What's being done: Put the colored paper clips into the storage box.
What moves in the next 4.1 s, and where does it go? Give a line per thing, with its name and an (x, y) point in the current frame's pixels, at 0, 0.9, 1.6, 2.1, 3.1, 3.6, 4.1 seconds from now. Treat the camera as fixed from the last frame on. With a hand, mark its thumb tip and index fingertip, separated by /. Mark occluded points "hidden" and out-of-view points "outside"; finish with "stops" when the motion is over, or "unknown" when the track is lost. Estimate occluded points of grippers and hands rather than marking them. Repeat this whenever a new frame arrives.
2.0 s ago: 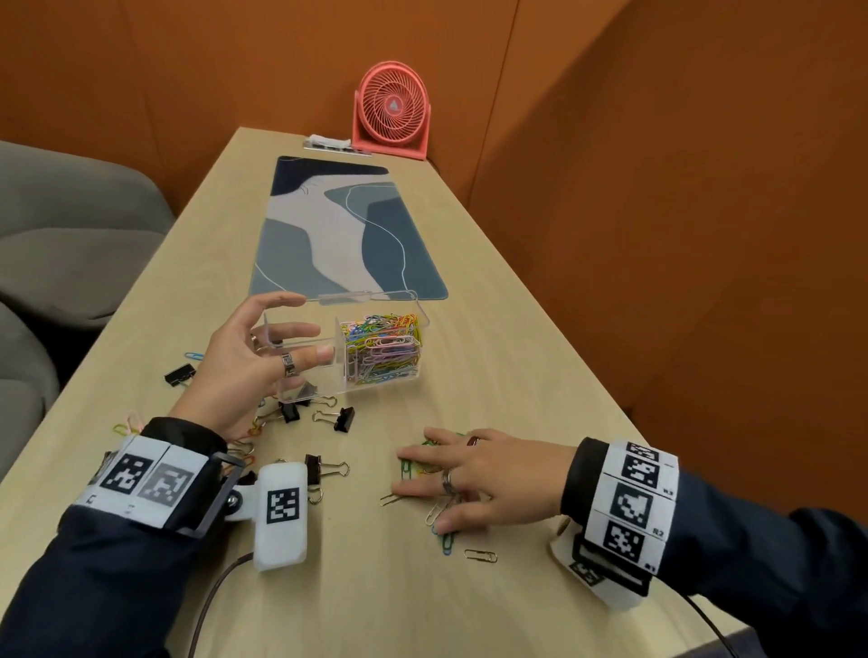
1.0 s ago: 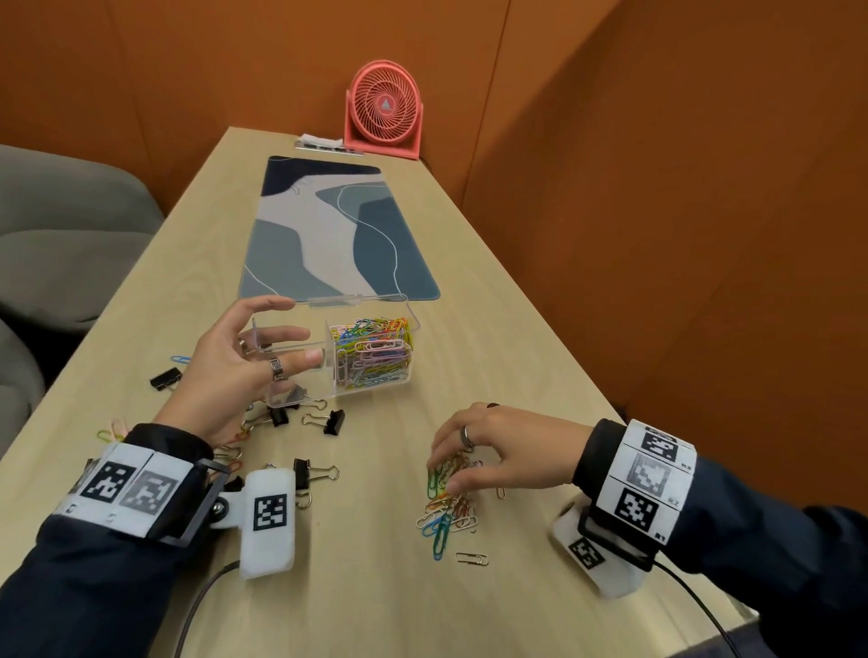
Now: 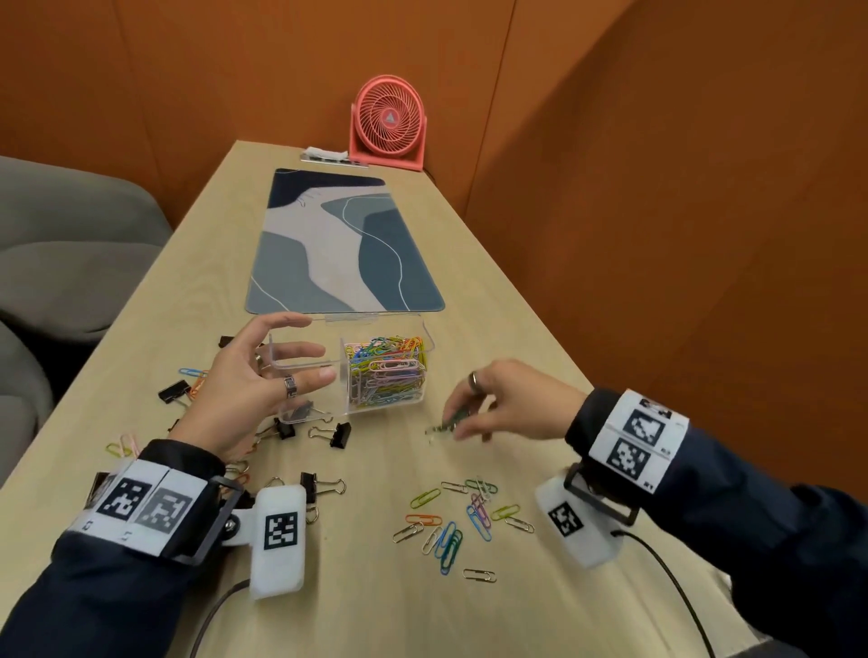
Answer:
bunch of green and yellow paper clips: (445, 427) (382, 353) hidden hidden hidden hidden hidden
bunch of pink, blue and green paper clips: (477, 507) (477, 507) (477, 507) (477, 507) (459, 502) (436, 430) (380, 351)
left hand: (331, 378)/(316, 322) (350, 383)/(323, 325) (336, 381)/(322, 323) stops
right hand: (451, 435)/(444, 423) (404, 347)/(390, 348) (421, 333)/(400, 328) (466, 489)/(467, 480) (456, 498)/(451, 493) (445, 435)/(436, 436) (391, 337)/(392, 338)

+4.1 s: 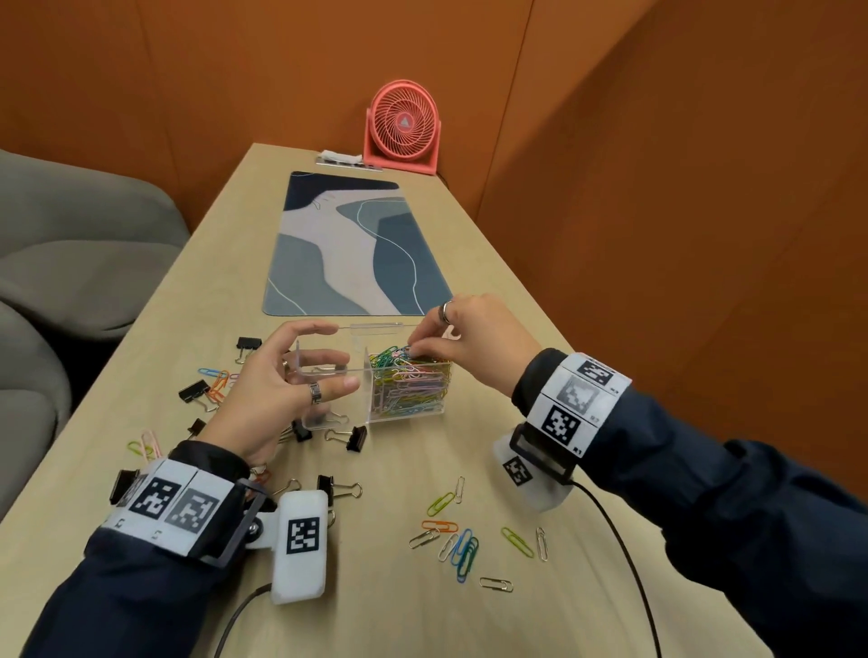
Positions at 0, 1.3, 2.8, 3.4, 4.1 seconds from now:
right hand: (410, 342)/(410, 343) (519, 546)/(496, 526) (468, 496)/(463, 482) (454, 502)/(456, 492) (442, 508)/(449, 504)

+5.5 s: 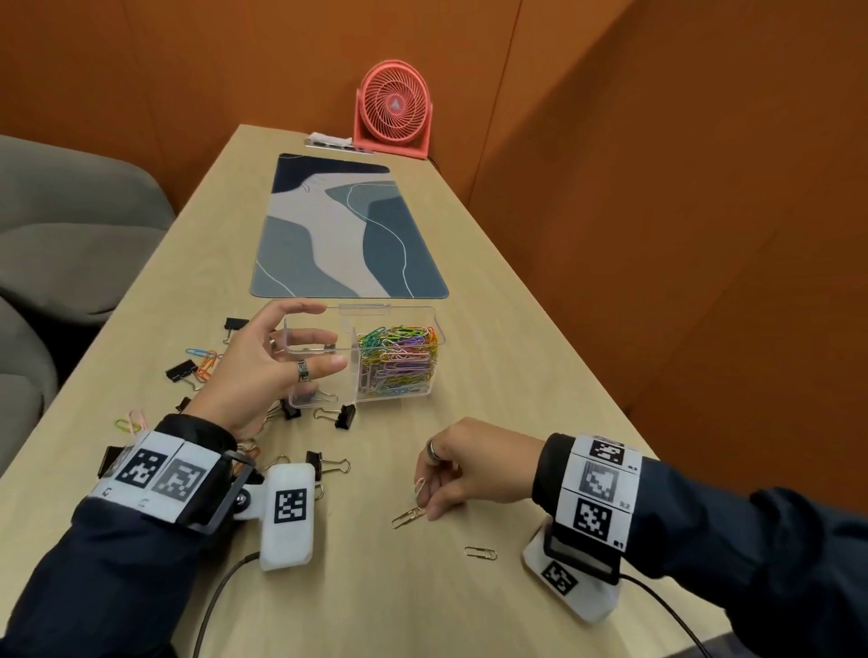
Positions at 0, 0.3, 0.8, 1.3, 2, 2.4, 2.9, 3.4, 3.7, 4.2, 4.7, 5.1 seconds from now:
bunch of mixed colored paper clips: (425, 494) (428, 491) hidden hidden (376, 336) (379, 338) (381, 343) (381, 339) hidden hidden hidden hidden
left hand: (345, 364)/(331, 310) (345, 363)/(331, 309) (345, 363)/(331, 306) (345, 363)/(331, 307) (360, 373)/(341, 314) (364, 374)/(340, 313) (356, 370)/(339, 312) (361, 371)/(337, 312) (350, 367)/(336, 309) (340, 359)/(327, 303) stops
right hand: (424, 512)/(418, 498) (422, 500)/(420, 493) (428, 496)/(434, 495) (429, 446)/(431, 450) (383, 327)/(361, 317) (389, 326)/(357, 318) (391, 328)/(362, 324) (393, 321)/(369, 330) (412, 339)/(379, 349) (438, 402)/(442, 404) (467, 560)/(473, 546) (399, 525)/(388, 492)

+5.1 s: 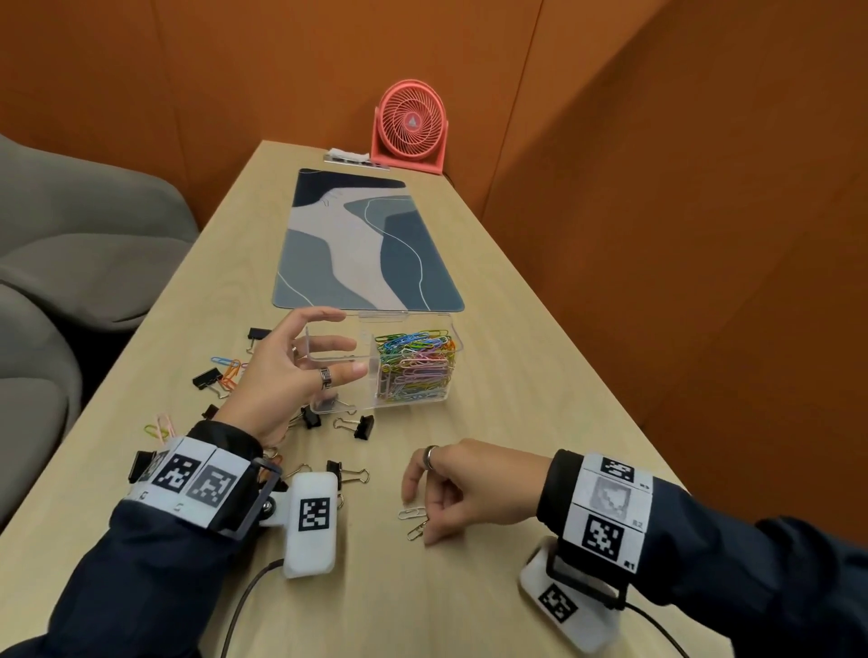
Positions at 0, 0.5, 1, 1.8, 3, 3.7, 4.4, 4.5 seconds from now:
clear plastic storage box: (377, 361) (377, 359) (380, 363) (354, 341) (196, 307) (201, 308) (222, 319) (223, 320)
bunch of silver paper clips: (418, 530) (424, 521) (412, 335) hidden hidden hidden hidden hidden
left hand: (368, 371)/(352, 318) (367, 370)/(351, 317) (370, 371)/(354, 316) (358, 361)/(327, 302) (194, 321)/(144, 267) (194, 319)/(148, 268) (212, 334)/(181, 281) (214, 336)/(183, 283)
right hand: (418, 537)/(406, 503) (420, 517)/(427, 514) (404, 327)/(411, 329) (410, 539)/(416, 506) (265, 397)/(299, 387) (298, 349)/(316, 366) (393, 316)/(362, 314) (382, 315)/(375, 325)

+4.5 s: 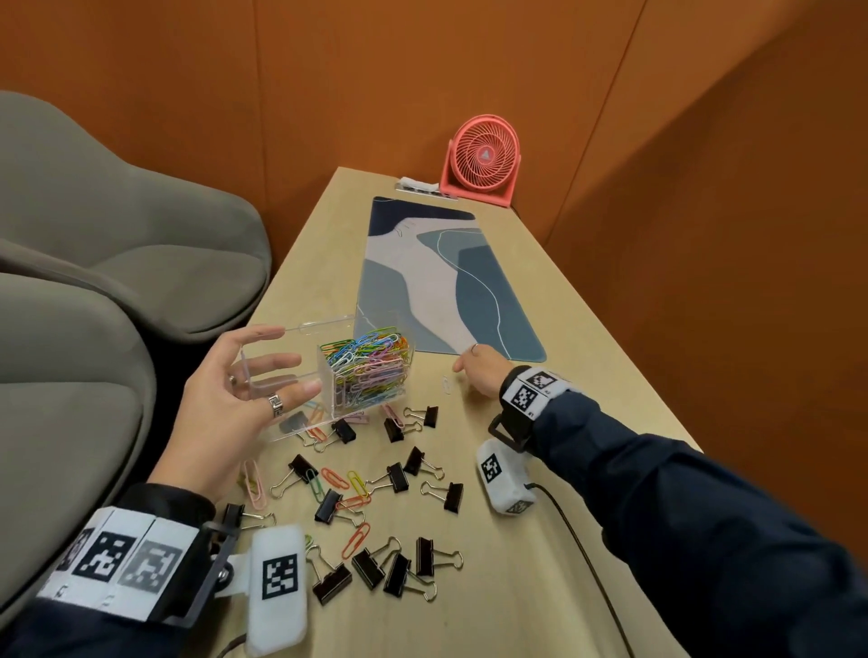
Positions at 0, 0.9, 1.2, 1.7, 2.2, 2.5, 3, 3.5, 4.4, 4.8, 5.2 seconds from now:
clear plastic storage box: (328, 373) (332, 380) (325, 376) (327, 381) (267, 351) (242, 346) (249, 350) (252, 353) (262, 355) (268, 357) (300, 379)
bunch of purple and pink paper clips: (344, 413) (344, 413) (344, 413) (344, 413) (344, 413) (340, 413) (335, 415) (336, 414) (386, 404) (393, 357) (402, 296)
left hand: (320, 391)/(293, 330) (326, 396)/(302, 334) (319, 393)/(293, 331) (316, 397)/(292, 334) (260, 362)/(213, 309) (235, 361)/(189, 306) (243, 363)/(194, 309) (246, 366)/(203, 311) (259, 370)/(214, 315) (262, 372)/(221, 317) (285, 396)/(263, 332)
right hand: (466, 363)/(455, 372) (366, 329)/(373, 325) (376, 313)/(369, 328) (365, 339)/(348, 325) (383, 331)/(382, 330) (349, 424)/(331, 404) (341, 414)/(340, 410) (348, 407)/(339, 417) (371, 385)/(402, 406) (391, 378)/(401, 390) (383, 295)/(389, 301)

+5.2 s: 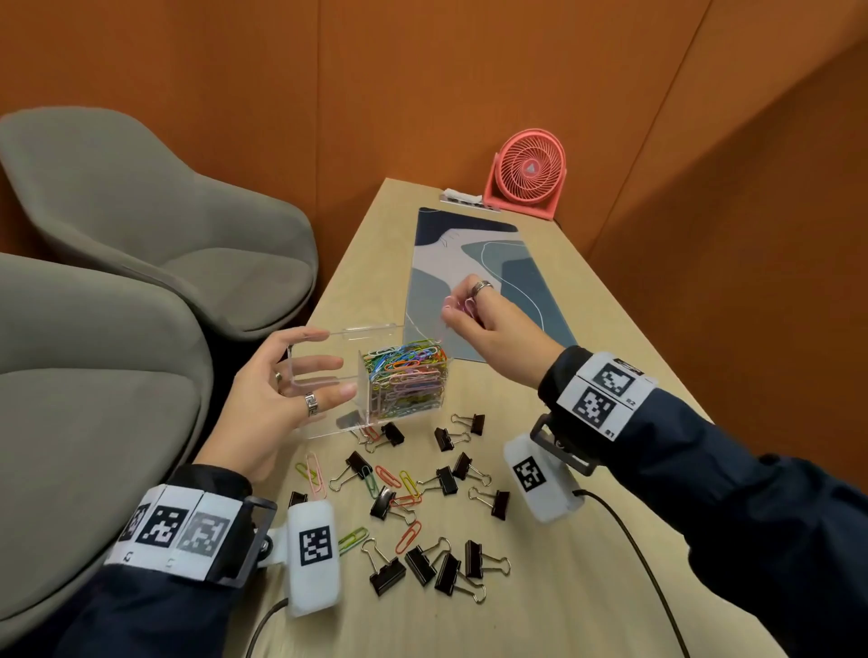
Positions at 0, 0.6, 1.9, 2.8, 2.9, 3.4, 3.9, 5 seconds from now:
clear plastic storage box: (366, 380) (383, 386) (387, 387) (344, 359) (326, 353) (294, 340) (304, 345) (329, 355)
bunch of purple and pink paper clips: (464, 307) (439, 358) hidden hidden hidden hidden hidden hidden
left hand: (353, 395)/(334, 334) (369, 411)/(351, 340) (369, 417)/(355, 339) (334, 382)/(300, 317) (315, 371)/(283, 313) (289, 353)/(244, 307) (298, 360)/(256, 309) (328, 367)/(290, 315)
right hand: (444, 304)/(449, 311) (442, 327)/(441, 317) (457, 338)/(457, 344) (416, 297)/(421, 291) (423, 307)/(428, 309) (357, 429)/(358, 397) (364, 422)/(372, 419) (397, 486)/(418, 482)

